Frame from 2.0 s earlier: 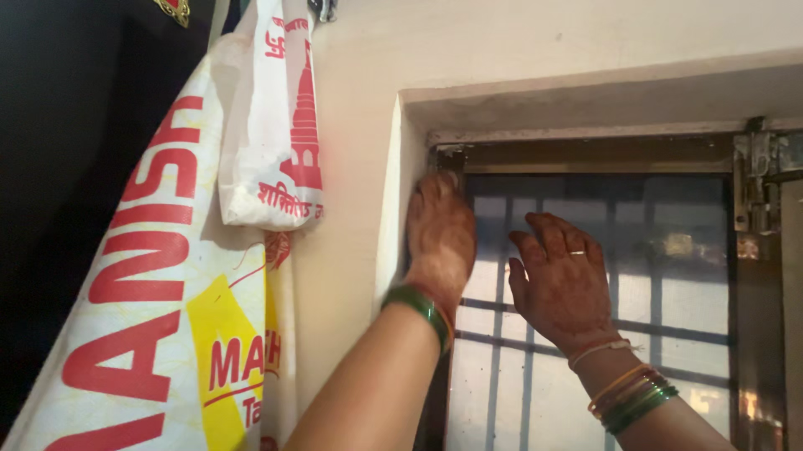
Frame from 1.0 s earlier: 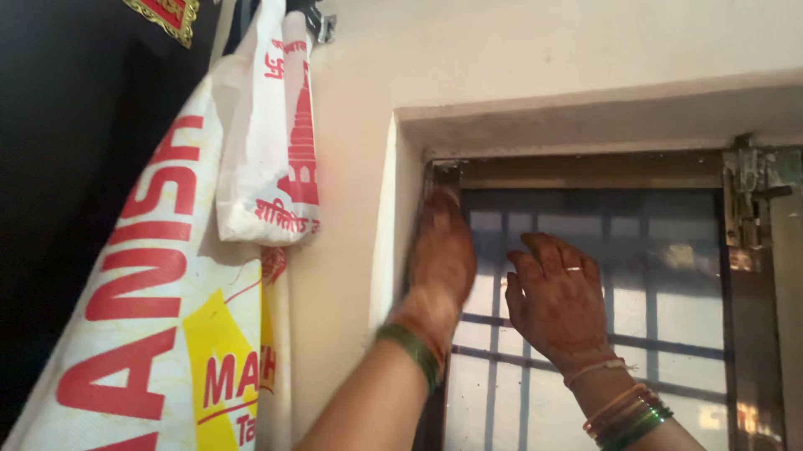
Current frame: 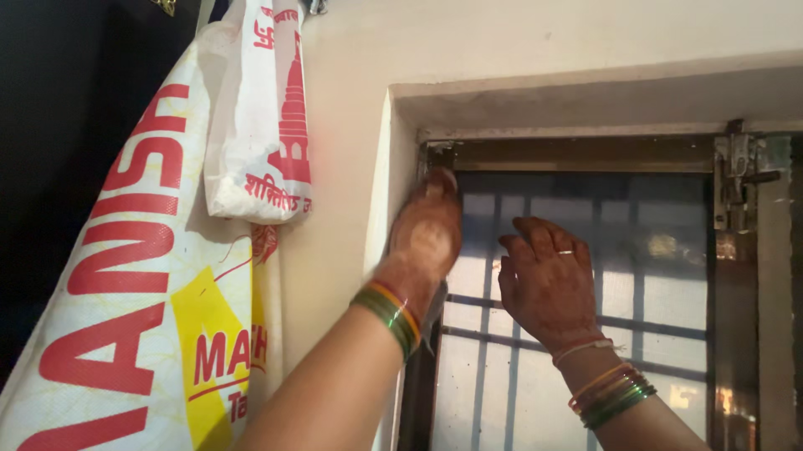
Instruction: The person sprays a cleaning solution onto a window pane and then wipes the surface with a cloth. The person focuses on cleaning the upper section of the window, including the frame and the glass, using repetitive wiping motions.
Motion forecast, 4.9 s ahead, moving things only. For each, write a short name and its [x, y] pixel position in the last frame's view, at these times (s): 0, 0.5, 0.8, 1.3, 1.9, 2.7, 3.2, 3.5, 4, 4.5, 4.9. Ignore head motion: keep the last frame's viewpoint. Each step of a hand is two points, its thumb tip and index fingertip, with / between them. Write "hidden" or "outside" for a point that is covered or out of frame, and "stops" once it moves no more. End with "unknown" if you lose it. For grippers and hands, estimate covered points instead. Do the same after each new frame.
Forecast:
grey wiping cloth: [439, 200] [435, 181] [440, 219] [437, 189] [439, 164] [446, 183] [445, 164] [449, 194] [444, 174] [438, 195] [432, 228]
left hand: [441, 217]/[439, 169] [446, 191]/[427, 144] [452, 244]/[439, 193] [442, 204]/[438, 169] [449, 193]/[434, 145] [449, 213]/[451, 160] [459, 183]/[454, 140] [454, 226]/[454, 177] [452, 200]/[451, 150] [458, 211]/[437, 170] [447, 249]/[432, 217]
right hand: [509, 259]/[505, 240] [508, 262]/[505, 243] [510, 263]/[506, 245] [510, 266]/[504, 249] [512, 268]/[508, 250] [515, 268]/[510, 252] [514, 267]/[508, 252] [516, 270]/[508, 254] [513, 269]/[507, 255] [516, 276]/[511, 260] [516, 276]/[508, 263]

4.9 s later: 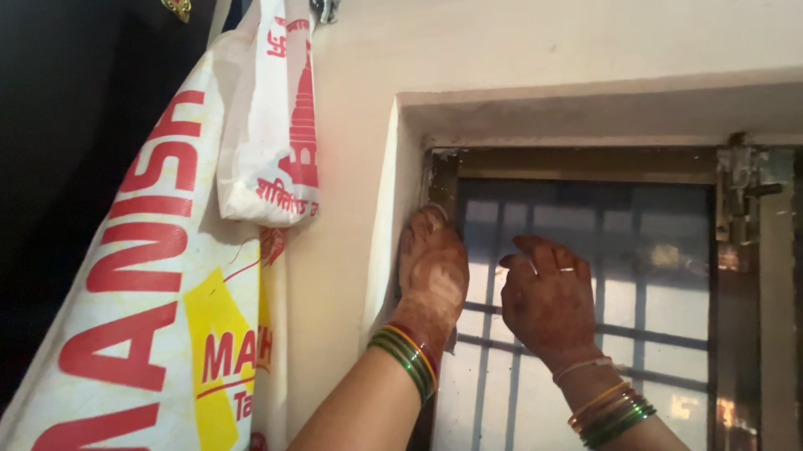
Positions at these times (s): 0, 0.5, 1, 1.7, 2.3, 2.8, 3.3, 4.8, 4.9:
grey wiping cloth: [432, 228] [434, 195] [435, 201] [444, 202] [444, 208] [441, 242] [447, 204] [440, 203] [448, 205]
left hand: [446, 250]/[431, 217] [448, 214]/[436, 170] [447, 228]/[437, 178] [456, 222]/[443, 175] [452, 235]/[451, 182] [454, 263]/[448, 212] [454, 219]/[457, 168] [492, 195]/[476, 149] [511, 202]/[489, 151]
right hand: [514, 277]/[507, 264] [515, 283]/[511, 271] [517, 277]/[515, 255] [515, 277]/[513, 249] [517, 279]/[514, 255] [518, 281]/[514, 256] [518, 280]/[511, 257] [516, 276]/[515, 248] [516, 275]/[515, 249]

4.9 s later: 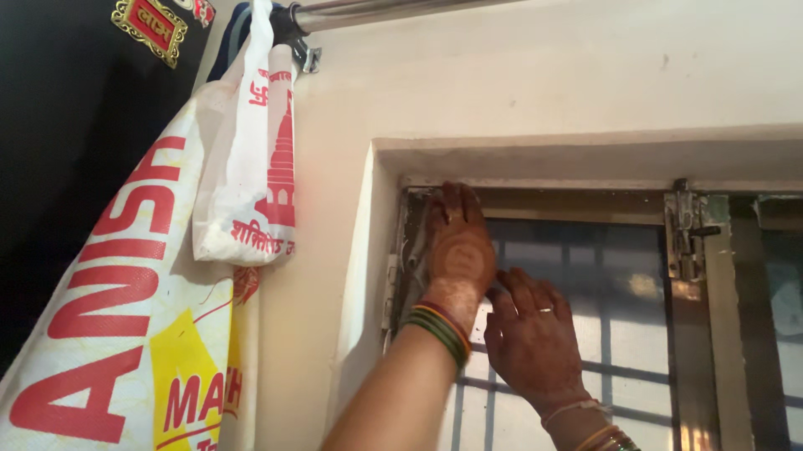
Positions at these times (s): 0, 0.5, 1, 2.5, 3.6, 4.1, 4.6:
grey wiping cloth: [429, 244] [421, 233] [435, 272] [469, 295] [420, 294] [411, 260] [413, 263]
left hand: [488, 242]/[466, 194] [465, 235]/[458, 191] [440, 239]/[454, 192] [497, 291]/[524, 246] [431, 309]/[436, 260] [428, 274]/[431, 230] [436, 265]/[431, 219]
right hand: [494, 315]/[492, 289] [499, 312]/[496, 293] [514, 323]/[509, 302] [551, 303]/[544, 285] [531, 312]/[524, 286] [476, 306]/[471, 287] [475, 304]/[470, 289]

